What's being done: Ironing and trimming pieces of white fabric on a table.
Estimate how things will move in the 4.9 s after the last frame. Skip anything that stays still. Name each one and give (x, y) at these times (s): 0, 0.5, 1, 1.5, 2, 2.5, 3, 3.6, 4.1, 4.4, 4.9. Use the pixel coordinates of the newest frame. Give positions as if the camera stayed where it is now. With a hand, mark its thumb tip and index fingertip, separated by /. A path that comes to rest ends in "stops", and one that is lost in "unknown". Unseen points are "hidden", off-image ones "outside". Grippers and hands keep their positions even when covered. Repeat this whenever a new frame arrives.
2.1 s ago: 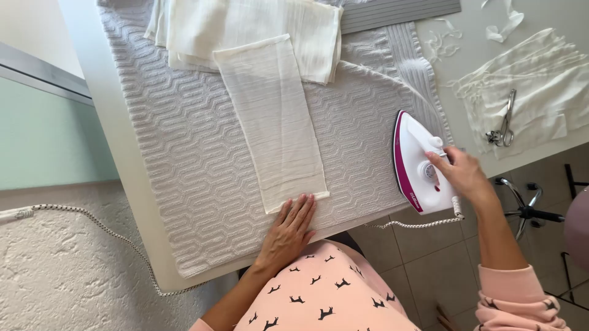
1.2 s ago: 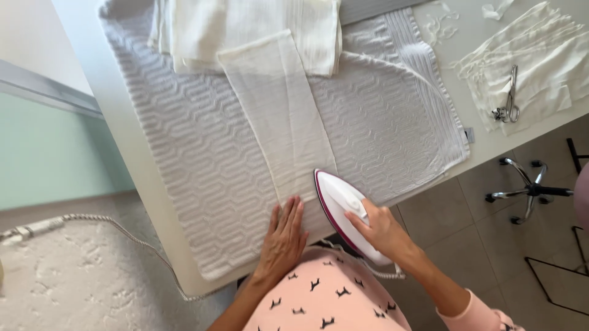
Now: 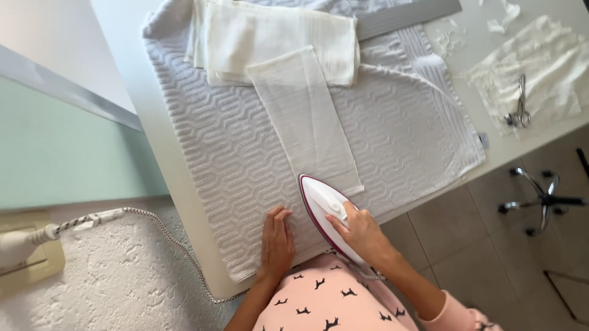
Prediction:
white and magenta iron: (333, 217) (343, 210) (357, 202) (365, 194) (344, 203) (377, 199) (429, 151) stops
white fabric strip with folded hems: (306, 124) (306, 124) (306, 124) (306, 124) (306, 124) (306, 124) (306, 124) (304, 120) (338, 85) (287, 23) (284, 45)
left hand: (288, 223)/(291, 212) (305, 229)/(309, 208) (305, 228)/(311, 210) (302, 228)/(310, 209) (292, 227)/(299, 209) (316, 220)/(318, 203) (313, 212)/(322, 198) (317, 190)/(315, 169) (268, 61)/(271, 55) outside (230, 61)/(231, 59)
right hand: (329, 218)/(341, 211) (342, 210)/(355, 195) (355, 196)/(367, 200) (364, 187)/(376, 192) (339, 201)/(351, 191) (380, 190)/(390, 192) (412, 150)/(422, 125) (326, 184)/(325, 181) (426, 33)/(430, 25) outside (371, 62)/(366, 56)

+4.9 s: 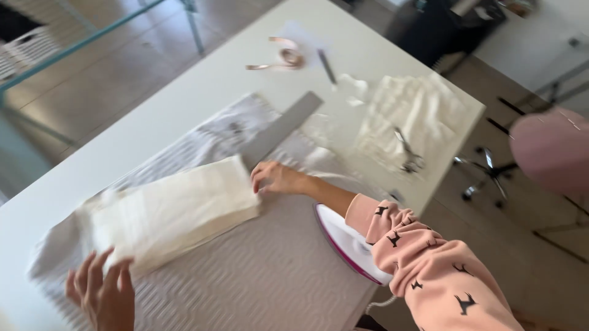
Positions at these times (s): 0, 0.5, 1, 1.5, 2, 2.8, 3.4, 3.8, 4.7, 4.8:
wrinkled white fabric strip: (426, 129) (426, 129) (426, 129) (431, 124) (424, 111) (303, 236) (312, 274) (310, 271) (301, 269) (301, 269)
metal scissors: (408, 154) (405, 150) (454, 164) (464, 133) outside outside outside outside outside outside
left hand: (130, 264)/(130, 264) (279, 192)/(281, 184) (403, 157)/(413, 154) (451, 123)/(451, 123) (454, 84)/(469, 71) outside outside outside outside outside
right hand: (264, 193)/(257, 193) (411, 155)/(417, 153) (448, 165)/(448, 165) (466, 135)/(469, 132) (564, 67)/(564, 64) outside outside outside outside outside

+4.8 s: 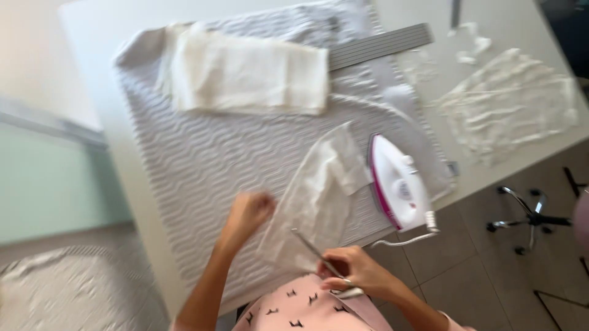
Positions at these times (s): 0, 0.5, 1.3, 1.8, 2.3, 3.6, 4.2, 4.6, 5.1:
white and magenta iron: (399, 185) (399, 185) (399, 185) (399, 185) (399, 185) (399, 185) (391, 193) (283, 219) (247, 221)
wrinkled white fabric strip: (315, 198) (315, 198) (318, 203) (323, 214) (281, 233) (269, 212) stops
metal scissors: (324, 263) (487, 196) (491, 125) stops
left hand: (271, 209)/(272, 205) (393, 59)/(404, 36) (333, 161)/(330, 154) (286, 238)/(284, 234) (187, 249)/(187, 239) (213, 254)/(198, 239) (267, 215)/(263, 191) (226, 223)/(219, 199) (175, 243)/(149, 226)
right hand: (320, 290)/(325, 278) (463, 206)/(468, 194) (366, 139)/(356, 116) (381, 160)/(384, 158) (351, 186)/(348, 176) (350, 198)/(353, 174) (384, 185)/(394, 200) (267, 215)/(284, 223) (234, 218)/(245, 223)

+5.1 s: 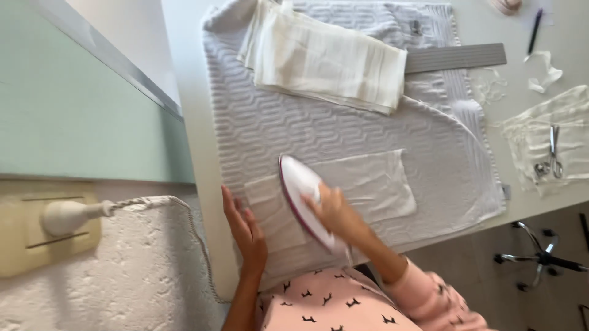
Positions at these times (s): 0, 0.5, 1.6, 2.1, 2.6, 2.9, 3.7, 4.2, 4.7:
white and magenta iron: (309, 202) (285, 219) (371, 204) (359, 210) (346, 210) (347, 214) (290, 204) (296, 228) (402, 192)
left hand: (246, 210)/(225, 189) (217, 233)/(191, 218) (305, 196)/(294, 171) (304, 195)/(295, 170) (276, 192)/(270, 170) (269, 192)/(263, 170) (209, 241)/(192, 207) (212, 243)/(211, 198) (299, 192)/(289, 168)
right hand: (303, 197)/(309, 203) (271, 220)/(284, 221) (371, 197)/(382, 190) (352, 206)/(362, 199) (343, 224)/(348, 206) (343, 231)/(348, 211) (282, 217)/(298, 206) (285, 245)/(297, 232) (397, 179)/(409, 194)

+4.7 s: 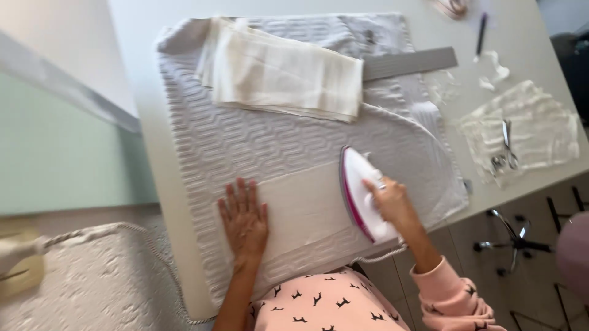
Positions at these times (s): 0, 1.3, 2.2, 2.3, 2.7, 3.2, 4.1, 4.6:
white and magenta iron: (366, 197) (432, 171) (432, 171) (432, 171) (432, 171) (432, 171) (429, 168) (412, 243)
wrinkled white fabric strip: (302, 211) (302, 211) (318, 204) (315, 204) (314, 204) (305, 206) (300, 208) (300, 208)
left hand: (265, 205)/(253, 181) (366, 202)/(373, 206) (366, 160)/(368, 156) (366, 158)/(369, 155) (363, 157)/(364, 155) (375, 196)/(387, 197) (370, 209)/(384, 203) (366, 207)/(383, 200)
right hand: (360, 184)/(374, 198) (391, 194)/(399, 191) (357, 177)/(374, 154) (358, 178)/(368, 164) (378, 207)/(383, 204) (384, 208)/(385, 205) (437, 172)/(456, 163) (418, 247)/(425, 244)

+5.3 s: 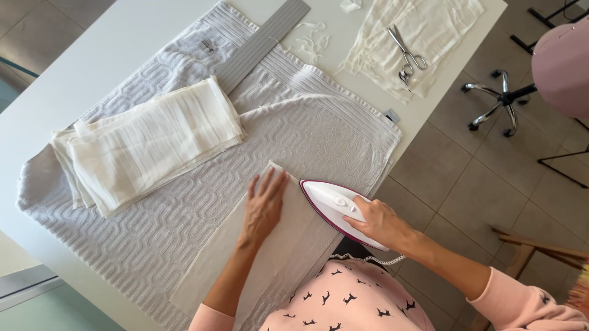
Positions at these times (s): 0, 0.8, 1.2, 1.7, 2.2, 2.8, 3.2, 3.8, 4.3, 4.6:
white and magenta iron: (344, 211) (325, 199) (311, 189) (304, 183) (316, 193) (346, 220) (357, 220) (300, 186) (298, 182) (318, 198)
left hand: (283, 193)/(284, 179) (272, 162)/(266, 164) (264, 164)/(255, 154) (257, 187)/(258, 164) (263, 190)/(262, 165) (263, 190)/(263, 165) (265, 191)/(262, 165) (253, 191)/(244, 169) (255, 190)/(245, 167) (260, 187)/(254, 167)
right hand: (347, 220)/(358, 213) (326, 205)/(339, 199) (308, 193)/(323, 189) (303, 188)/(317, 182) (313, 197)/(330, 193) (354, 228)/(366, 222) (361, 231)/(373, 220) (300, 188)/(316, 183) (298, 184)/(315, 178) (321, 203)/(336, 198)

